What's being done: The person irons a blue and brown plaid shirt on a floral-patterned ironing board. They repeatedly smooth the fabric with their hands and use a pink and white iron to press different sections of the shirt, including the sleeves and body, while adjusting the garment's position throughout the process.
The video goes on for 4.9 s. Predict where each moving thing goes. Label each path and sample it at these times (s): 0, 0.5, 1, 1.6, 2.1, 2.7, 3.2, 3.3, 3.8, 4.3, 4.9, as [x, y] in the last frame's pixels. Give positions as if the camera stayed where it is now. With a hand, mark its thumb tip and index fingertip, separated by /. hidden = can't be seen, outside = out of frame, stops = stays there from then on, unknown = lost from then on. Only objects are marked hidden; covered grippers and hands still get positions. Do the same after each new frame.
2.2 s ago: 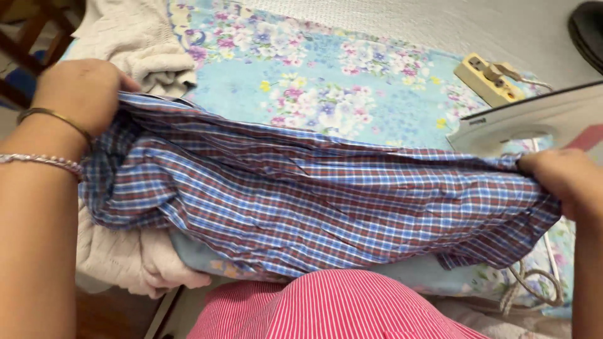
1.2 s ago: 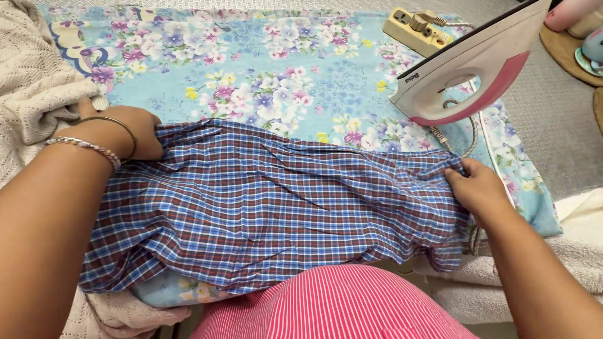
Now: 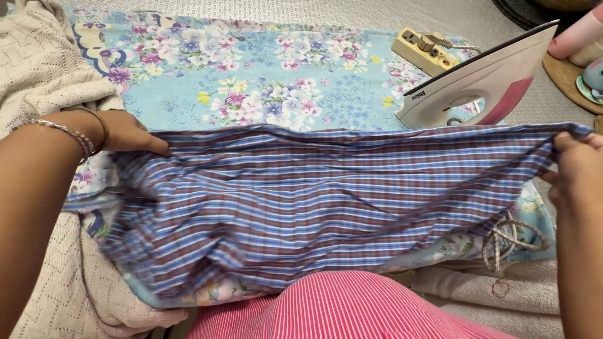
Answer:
blue and brown plaid garment: [306, 202] [301, 204] [301, 201] [296, 151] [289, 76] [240, 178] [238, 187] [235, 186] [235, 172] [233, 171] [227, 172]
pink and white iron: [479, 89] [479, 89] [479, 89] [479, 89] [479, 89] [479, 89] [479, 89] [479, 89] [479, 89] [479, 89] [543, 104]
left hand: [165, 156]/[142, 147] [173, 159]/[160, 166] [151, 154]/[146, 161] [76, 57]/[82, 79] [78, 73]/[48, 80] [94, 96]/[46, 91] [71, 77]/[37, 92] [70, 73]/[35, 82] [173, 84]/[140, 53] [316, 205]/[305, 159] [321, 212]/[309, 169]
right hand: [557, 133]/[562, 131] [511, 152]/[514, 148] [513, 147]/[509, 150] [548, 130]/[541, 129] [497, 130]/[493, 132] [495, 132]/[490, 134] [433, 156]/[435, 165] [440, 150]/[440, 158] [425, 177]/[442, 182] [455, 143]/[486, 130] [563, 98]/[558, 102]

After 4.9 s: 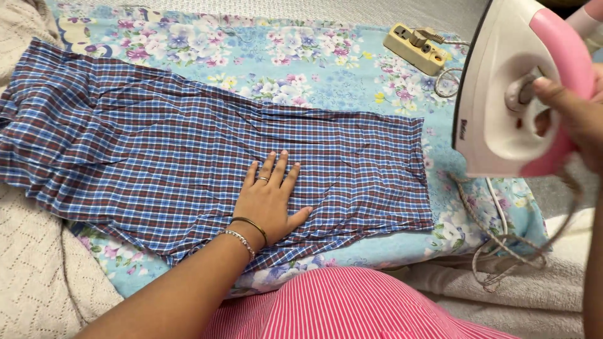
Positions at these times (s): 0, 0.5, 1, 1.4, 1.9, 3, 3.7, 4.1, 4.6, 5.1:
pink and white iron: [521, 94] [393, 190] [388, 174] [419, 191] [426, 177] [444, 165] [449, 169] [415, 186] [408, 169] [388, 170]
left hand: [308, 208]/[296, 165] [309, 207]/[297, 163] [308, 208]/[298, 163] [308, 208]/[297, 163] [308, 208]/[297, 162] [308, 209]/[295, 165] [308, 209]/[295, 165] [307, 208]/[294, 165] [306, 206]/[290, 164] [259, 178]/[235, 143]
right hand: [543, 89]/[538, 94] [384, 164]/[392, 166] [382, 149]/[397, 148] [416, 166]/[434, 166] [424, 152]/[440, 154] [442, 138]/[457, 147] [447, 140]/[462, 148] [405, 157]/[423, 159] [400, 140]/[410, 143] [379, 140]/[389, 143]

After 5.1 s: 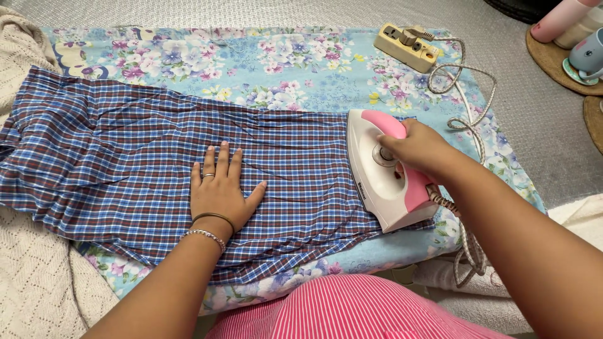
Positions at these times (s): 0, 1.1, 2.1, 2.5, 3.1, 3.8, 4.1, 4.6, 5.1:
pink and white iron: [388, 169] [365, 174] [353, 181] [346, 176] [341, 189] [330, 191] [321, 181] [314, 189] [317, 200]
left hand: [263, 183]/[238, 150] [262, 184]/[237, 150] [261, 184]/[237, 150] [260, 185]/[236, 151] [260, 185]/[235, 151] [261, 187]/[235, 153] [260, 186]/[234, 152] [247, 193]/[231, 163] [213, 201]/[187, 172]
right hand: [379, 141]/[389, 143] [355, 151]/[365, 147] [340, 163]/[345, 155] [331, 155]/[339, 152] [328, 174]/[333, 164] [317, 174]/[323, 164] [310, 164]/[313, 154] [303, 177]/[304, 165] [304, 194]/[306, 179]

